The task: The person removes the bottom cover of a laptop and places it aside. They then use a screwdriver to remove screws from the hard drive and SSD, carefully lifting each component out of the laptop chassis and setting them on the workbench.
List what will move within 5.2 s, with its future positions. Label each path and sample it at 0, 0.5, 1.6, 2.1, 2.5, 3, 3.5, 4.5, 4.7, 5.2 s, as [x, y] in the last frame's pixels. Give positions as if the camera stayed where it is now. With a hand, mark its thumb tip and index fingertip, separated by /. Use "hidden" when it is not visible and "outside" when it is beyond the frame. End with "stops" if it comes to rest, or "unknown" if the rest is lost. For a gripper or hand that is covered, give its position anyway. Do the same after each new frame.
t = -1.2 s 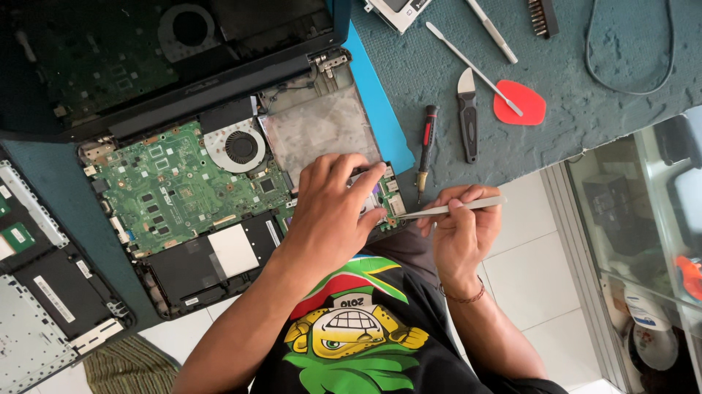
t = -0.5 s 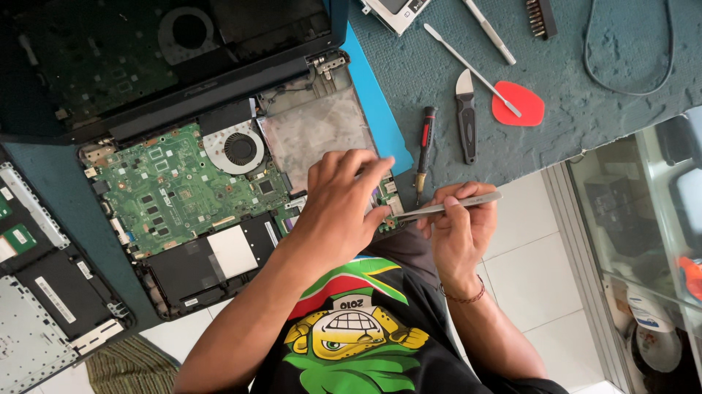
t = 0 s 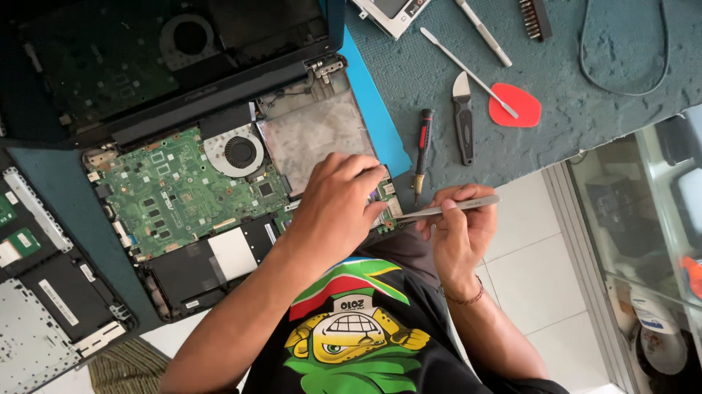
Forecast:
metal tweezers: [446, 208] [455, 205] [450, 221] [450, 226] [450, 242] [441, 233] [449, 227] [420, 148] [422, 135] [409, 110]
small green circuit board with ports: [388, 200] [388, 200] [388, 200] [388, 200] [388, 200] [391, 203] [394, 201] [328, 141] [325, 122] [361, 115]
left hand: [382, 208]/[385, 175] [383, 203]/[383, 174] [401, 190]/[391, 174] [391, 177]/[393, 167] [386, 173]/[390, 168] [384, 172]/[388, 167] [391, 168]/[391, 162] [297, 144]/[282, 132] [296, 138]/[277, 122] [330, 130]/[328, 107]
right hand: [451, 200]/[461, 195] [464, 194]/[475, 189] [458, 211]/[467, 211] [460, 215]/[470, 214] [458, 231]/[467, 233] [451, 227]/[456, 227] [463, 220]/[468, 216] [408, 152]/[412, 146] [421, 131]/[429, 124] [408, 116]/[408, 111]

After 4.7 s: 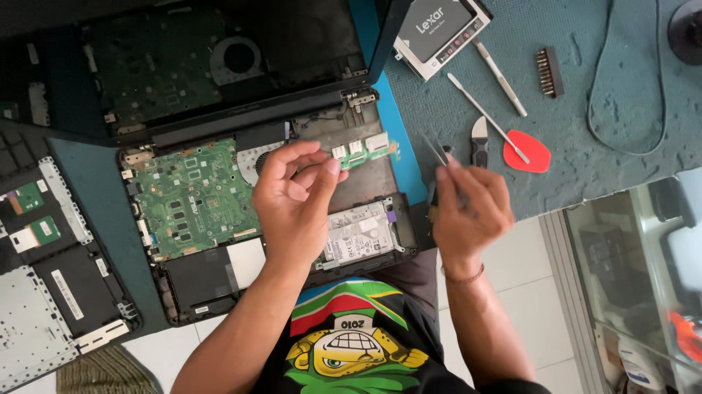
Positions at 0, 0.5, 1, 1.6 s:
metal tweezers: [445, 171] [435, 146] [436, 129] [436, 129]
small green circuit board with ports: [363, 151] [397, 149] [423, 167] [435, 154]
left hand: [334, 162]/[317, 146] [367, 158]/[367, 138] [402, 152]/[409, 126] [413, 138]/[424, 115]
right hand: [444, 167]/[453, 162] [432, 152]/[433, 148] [413, 191]/[458, 144] [431, 163]/[459, 151]

